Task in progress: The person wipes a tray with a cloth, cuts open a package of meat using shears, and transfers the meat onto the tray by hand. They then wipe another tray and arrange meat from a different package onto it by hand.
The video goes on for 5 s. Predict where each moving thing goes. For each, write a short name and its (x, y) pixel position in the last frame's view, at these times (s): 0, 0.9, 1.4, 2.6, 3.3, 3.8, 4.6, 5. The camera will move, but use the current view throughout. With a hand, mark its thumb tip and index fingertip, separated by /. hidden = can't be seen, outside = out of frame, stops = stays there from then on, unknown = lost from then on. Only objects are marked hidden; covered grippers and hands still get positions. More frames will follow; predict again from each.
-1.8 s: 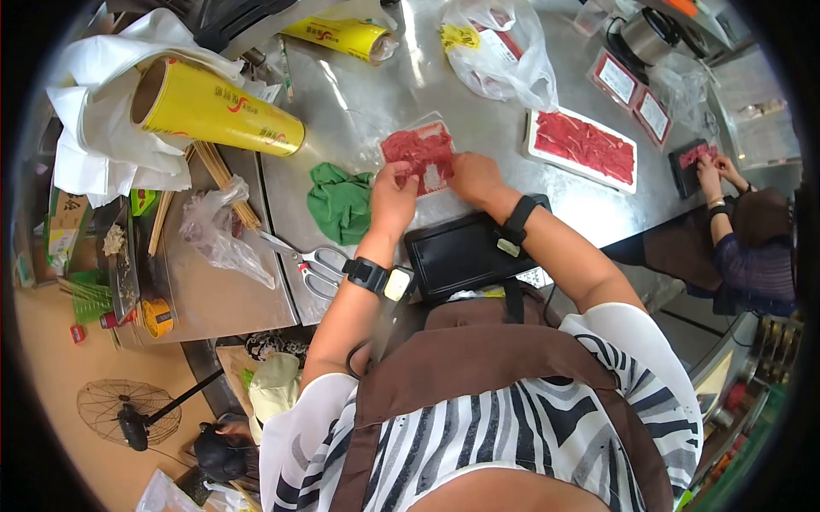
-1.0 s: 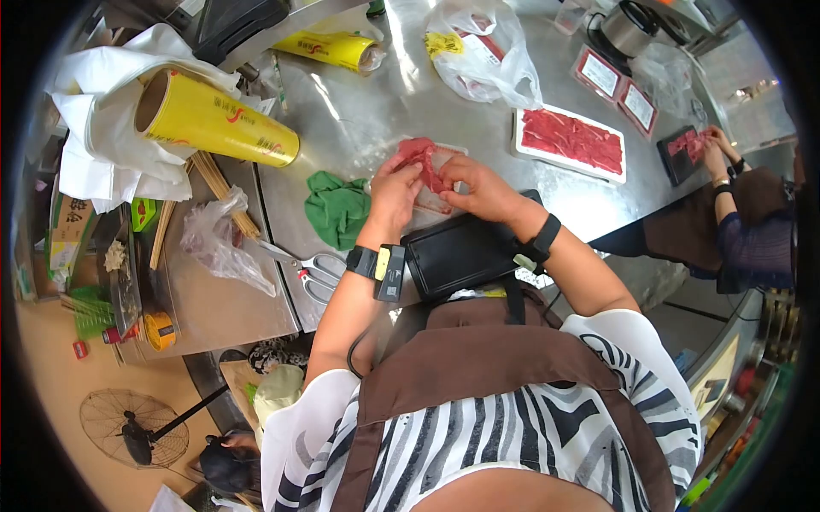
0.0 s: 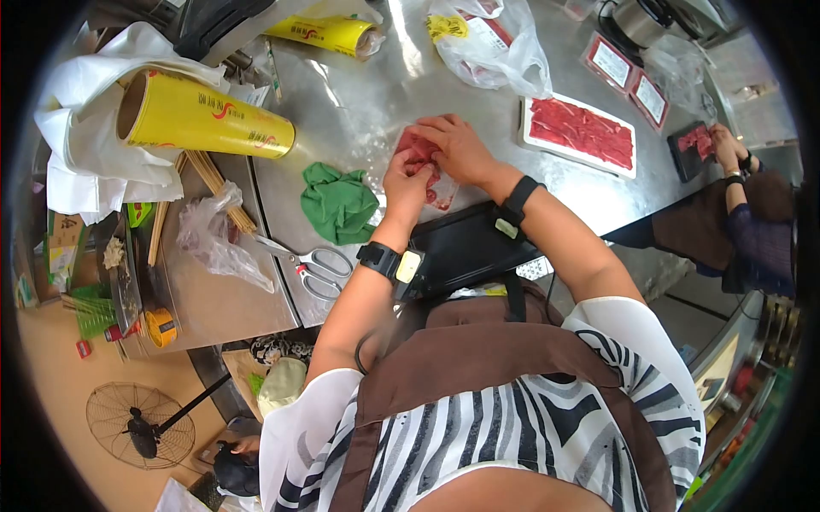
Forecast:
thin red meat slice: (419, 150) (418, 132) (438, 154) (474, 220) (493, 228) (486, 231) (474, 238) (458, 240)
left hand: (431, 165)/(422, 153) (427, 146)/(407, 119) (420, 153)/(427, 143) (445, 224)/(449, 227) (474, 239)/(466, 211) (452, 237)/(461, 233) (478, 239)/(464, 217) (432, 258)/(441, 248)
right hand: (439, 146)/(421, 124) (424, 127)/(411, 119) (442, 140)/(425, 121) (493, 213)/(488, 211) (494, 222)/(485, 223) (504, 219)/(498, 220) (483, 234)/(478, 230) (494, 233)/(482, 233)

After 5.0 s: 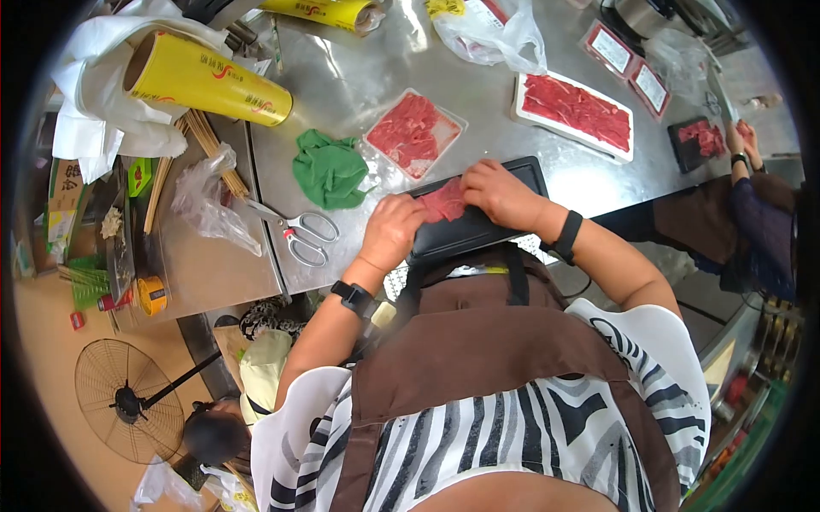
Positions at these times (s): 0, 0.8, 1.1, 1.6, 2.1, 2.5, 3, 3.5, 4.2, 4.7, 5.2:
left hand: (416, 221)/(425, 210) (432, 248)/(426, 212) (440, 255)/(424, 212) (449, 260)/(442, 214) (457, 260)/(450, 213) (457, 262)/(451, 213) unknown
right hand: (480, 198)/(467, 197) (465, 221)/(446, 202) (466, 234)/(445, 205) (477, 248)/(458, 214) (477, 237)/(460, 203) (471, 232)/(455, 198) (474, 230)/(460, 200) (413, 156)/(414, 148) (401, 138)/(399, 136) (399, 132)/(400, 133) (403, 123)/(402, 127)

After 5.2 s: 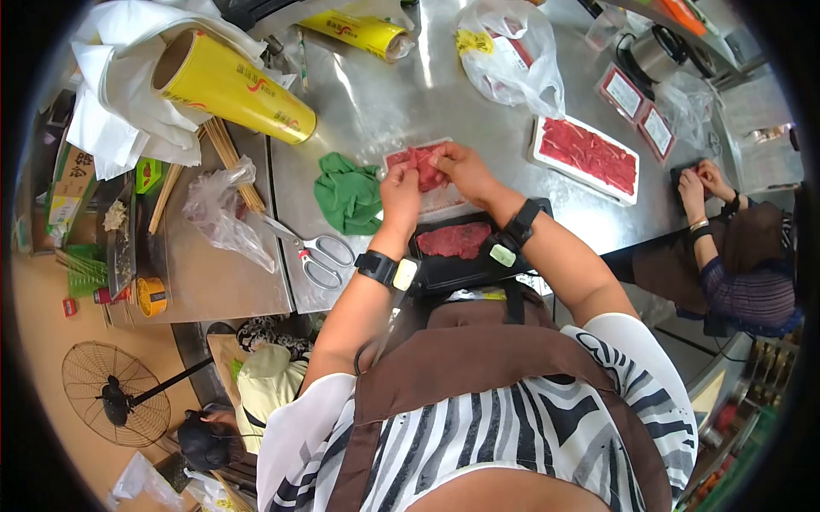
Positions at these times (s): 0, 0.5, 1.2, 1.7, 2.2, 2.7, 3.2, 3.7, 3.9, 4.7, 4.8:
thin red meat slice: (424, 166) (414, 157) (393, 159) (390, 163) (446, 195) (474, 213) (490, 218) (496, 234) (500, 225) (543, 252) (546, 252)
left hand: (414, 171)/(417, 165) (406, 146)/(408, 142) (371, 146)/(379, 137) (358, 149)/(373, 137) (420, 181)/(423, 169) (465, 182)/(468, 175) (487, 224)/(490, 216) (489, 236)/(491, 231) (493, 230)/(498, 223) (532, 253)/(533, 231) (536, 255)/(538, 238)
right hand: (430, 159)/(428, 162) (423, 148)/(421, 153) (424, 173)/(405, 164) (408, 162)/(398, 167) (481, 199)/(475, 202) (472, 210)/(469, 198) (511, 189)/(501, 181) (516, 213)/(507, 212) (527, 213)/(519, 213) (556, 225)/(544, 237) (559, 227)/(547, 240)

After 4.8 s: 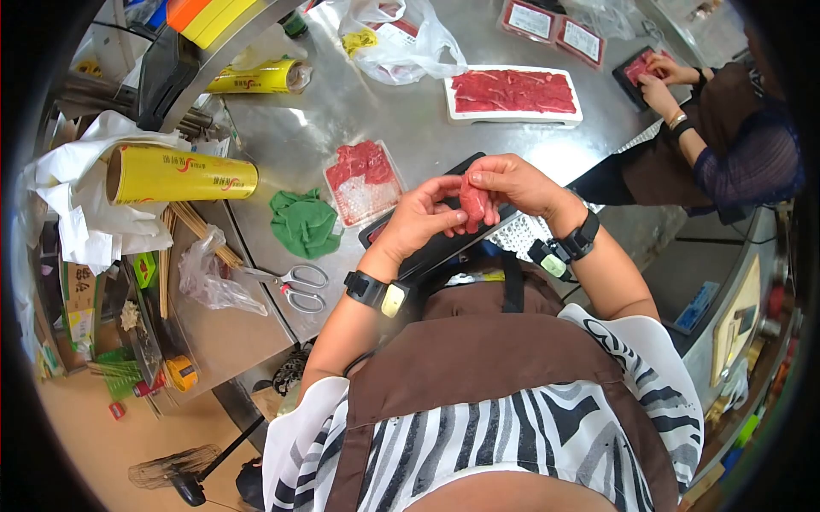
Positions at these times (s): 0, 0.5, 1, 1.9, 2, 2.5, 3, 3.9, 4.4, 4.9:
thin red meat slice: (473, 204) (479, 203) (456, 185) (461, 194) (455, 199) (456, 194) (458, 190) (455, 183) (440, 192) (441, 199)
left hand: (464, 211)/(462, 193) (468, 214)/(467, 191) (438, 201)/(438, 194) (450, 231)/(448, 201) (452, 235)/(449, 204) (455, 249)/(445, 205) (462, 243)/(452, 200) (437, 232)/(437, 206) (432, 240)/(434, 213) (432, 200)/(429, 189)
right hand: (472, 174)/(469, 191) (473, 173)/(469, 192) (479, 154)/(474, 169) (486, 194)/(479, 181) (476, 203)/(462, 188) (480, 212)/(474, 177) (472, 222)/(465, 184) (471, 212)/(453, 194) (457, 208)/(439, 189) (457, 204)/(442, 188)

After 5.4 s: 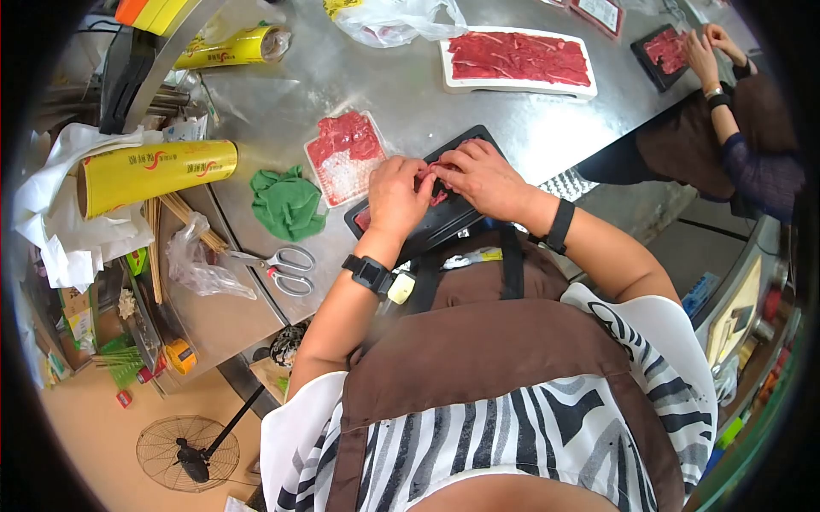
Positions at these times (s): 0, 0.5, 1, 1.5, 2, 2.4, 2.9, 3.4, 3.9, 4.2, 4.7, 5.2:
thin red meat slice: (436, 183) (437, 182) (447, 173) (465, 160) (463, 157) (477, 157) (482, 159) (485, 161) (483, 159) (483, 156) (483, 157) (471, 163)
left hand: (428, 177)/(423, 174) (421, 188)/(421, 178) (432, 192)/(435, 174) (461, 212)/(462, 169) (460, 218)/(461, 174) (467, 215)/(475, 172) (479, 205)/(489, 168) (483, 211)/(487, 163) (481, 205)/(491, 162) (481, 201)/(491, 160) (475, 188)/(481, 148) (463, 181)/(471, 143)
right hand: (455, 187)/(437, 171) (453, 187)/(439, 171) (470, 184)/(451, 165) (485, 195)/(478, 167) (469, 188)/(475, 156) (520, 193)/(508, 172) (510, 192)/(500, 167) (498, 198)/(497, 159) (495, 213)/(499, 170) (496, 207)/(495, 165) (488, 200)/(486, 158) (485, 204)/(481, 160)

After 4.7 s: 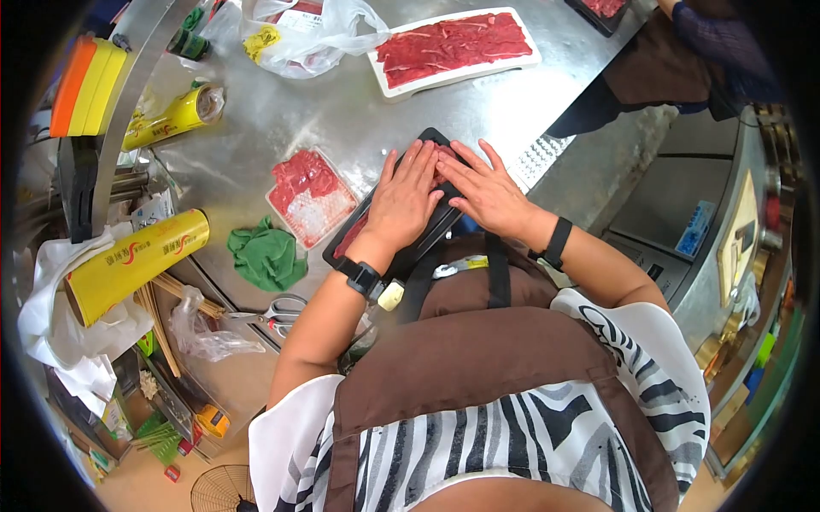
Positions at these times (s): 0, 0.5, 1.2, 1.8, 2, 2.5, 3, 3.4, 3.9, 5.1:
thin red meat slice: (439, 161) (428, 171) (415, 165) stops
thin red meat slice: (304, 177) (304, 177) (299, 175) (303, 184) (292, 207) (294, 203) (291, 208) (288, 197) (278, 204) (294, 182)
left hand: (440, 194)/(434, 153) (425, 192)/(422, 152) (289, 200)/(275, 194) (273, 198)/(274, 195) (267, 204)/(271, 201) (263, 210)/(271, 202) (270, 212)/(277, 197) (265, 216)/(267, 207) (250, 209)/(251, 197) (261, 220)/(267, 210)
right hand: (456, 203)/(442, 163) (454, 207)/(437, 166) (300, 174)/(295, 159) (302, 167)/(288, 157) (293, 200)/(268, 192) (294, 195)/(291, 189) (282, 226)/(275, 216) (263, 199)/(262, 199) (261, 216)/(258, 201) (267, 166)/(267, 168)

